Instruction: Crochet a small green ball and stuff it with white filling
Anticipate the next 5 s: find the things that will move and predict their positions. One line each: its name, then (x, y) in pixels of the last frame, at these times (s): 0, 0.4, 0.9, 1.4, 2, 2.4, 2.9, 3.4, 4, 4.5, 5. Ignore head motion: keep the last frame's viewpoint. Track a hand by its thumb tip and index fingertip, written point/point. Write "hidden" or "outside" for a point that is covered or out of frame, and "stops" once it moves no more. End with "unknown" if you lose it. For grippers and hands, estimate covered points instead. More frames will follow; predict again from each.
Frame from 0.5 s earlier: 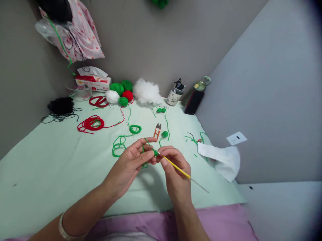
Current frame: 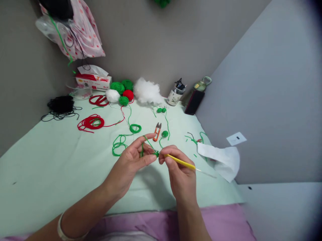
yellow-handled crochet hook: (182, 163) (186, 157) (195, 162) (165, 190) (185, 168) (185, 162) (193, 160) (193, 176) (195, 166) (188, 155) (192, 180)
left hand: (158, 153)/(155, 135) (160, 154)/(158, 137) (158, 154)/(157, 139) (161, 157)/(155, 137) (162, 156)/(161, 140) (160, 154)/(160, 141) (158, 155)/(159, 142) (157, 153)/(159, 143) (156, 151)/(158, 144) (157, 155)/(158, 144) (156, 156)/(155, 141)
right hand: (166, 156)/(161, 153) (173, 152)/(167, 153) (178, 158)/(168, 159) (159, 166)/(152, 160) (165, 160)/(159, 155) (171, 155)/(165, 157) (178, 157)/(169, 156) (172, 163)/(163, 159) (175, 158)/(169, 155) (179, 152)/(170, 155) (171, 168)/(163, 164)

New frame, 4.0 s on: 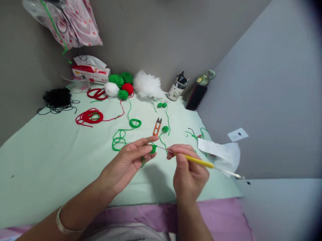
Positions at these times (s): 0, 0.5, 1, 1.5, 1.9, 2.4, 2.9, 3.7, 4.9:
yellow-handled crochet hook: (196, 161) (189, 150) (193, 176) (197, 169) (200, 170) (166, 188) (190, 162) (188, 151) (184, 171)
small green crochet piece with working yarn: (152, 149) (156, 153) (156, 153) (155, 153) (157, 154) (158, 152) (158, 156) (156, 156) (155, 155)
left hand: (156, 146)/(158, 139) (157, 150)/(158, 138) (155, 151)/(155, 135) (154, 153)/(155, 137) (156, 153)/(157, 137) (159, 150)/(160, 138) (159, 153)/(160, 138) (157, 154)/(159, 139) (156, 149)/(159, 140)
right hand: (176, 153)/(169, 150) (179, 147)/(170, 150) (171, 163)/(163, 159) (177, 160)/(168, 157) (178, 162)/(170, 159) (162, 162)/(153, 157) (167, 155)/(161, 153) (178, 148)/(169, 151) (167, 159)/(161, 153)

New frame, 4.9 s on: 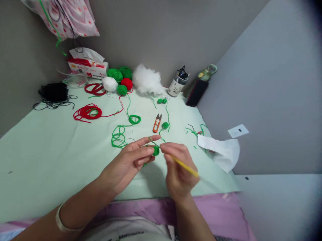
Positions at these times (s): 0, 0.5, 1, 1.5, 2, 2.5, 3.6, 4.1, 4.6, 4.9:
yellow-handled crochet hook: (185, 167) (189, 147) (168, 186) (187, 160) (187, 157) (193, 153) (182, 167) (185, 153) (187, 150) (199, 152)
left hand: (157, 145)/(159, 136) (157, 148)/(159, 136) (157, 148)/(158, 134) (159, 148)/(159, 135) (159, 150)/(160, 136) (156, 149)/(156, 136) (159, 147)/(158, 133) (158, 152)/(161, 138) (157, 151)/(162, 139) (152, 145)/(154, 142)
right hand: (168, 154)/(162, 149) (179, 144)/(170, 147) (159, 161)/(151, 156) (165, 154)/(159, 149) (170, 150)/(164, 149) (177, 150)/(168, 150) (163, 153)/(157, 148) (169, 147)/(163, 146) (172, 147)/(166, 146) (186, 146)/(178, 145)

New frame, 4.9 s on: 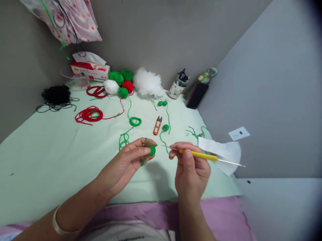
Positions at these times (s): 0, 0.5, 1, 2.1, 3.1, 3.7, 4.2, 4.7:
yellow-handled crochet hook: (199, 155) (196, 156) (190, 160) (193, 172) (178, 175) (187, 150) (197, 160) (197, 160)
small green crochet piece with working yarn: (151, 151) (153, 153) (156, 157) (154, 154) (156, 152) (155, 153) stops
left hand: (153, 148)/(154, 145) (153, 149)/(155, 148) (157, 155)/(159, 148) (155, 153)/(156, 135) (160, 152)/(158, 136) (156, 151)/(158, 137) (154, 154)/(155, 137) (155, 154)/(155, 138)
right hand: (186, 149)/(178, 148) (180, 150)/(173, 150) (172, 154)/(165, 153) (171, 161)/(163, 159) (163, 157)/(156, 153) (174, 147)/(167, 148) (176, 157)/(168, 157) (178, 156)/(171, 156)

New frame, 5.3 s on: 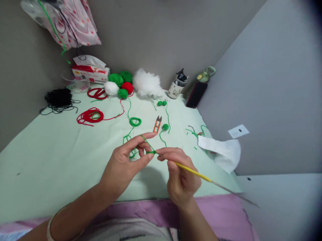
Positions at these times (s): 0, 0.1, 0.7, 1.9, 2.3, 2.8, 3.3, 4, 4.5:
yellow-handled crochet hook: (192, 171) (171, 189) (166, 178) (191, 155) (190, 153) (190, 152) (185, 156) (185, 147) (174, 182)
left hand: (155, 152)/(155, 135) (157, 152)/(155, 133) (155, 149)/(156, 135) (152, 148)/(153, 141) (152, 149)/(152, 148) (151, 149)/(151, 148) (156, 150)/(156, 144) (155, 150)/(155, 135) (153, 152)/(151, 135)
right hand: (167, 161)/(160, 157) (158, 161)/(150, 159) (156, 158)/(148, 153) (174, 147)/(168, 147) (174, 149)/(167, 149) (174, 148)/(167, 148) (166, 151)/(160, 150) (171, 145)/(165, 147) (155, 162)/(148, 157)

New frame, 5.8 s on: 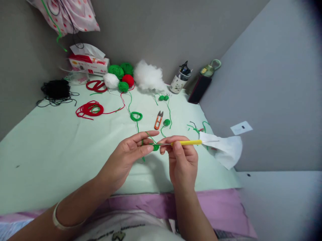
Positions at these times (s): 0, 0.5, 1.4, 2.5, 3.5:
yellow-handled crochet hook: (188, 143) (166, 177) (185, 147) (187, 149) (190, 142)
right hand: (175, 141)/(168, 143) (159, 154)/(151, 148) (169, 142)/(164, 142) (169, 144)/(162, 143) (178, 140)/(170, 143)

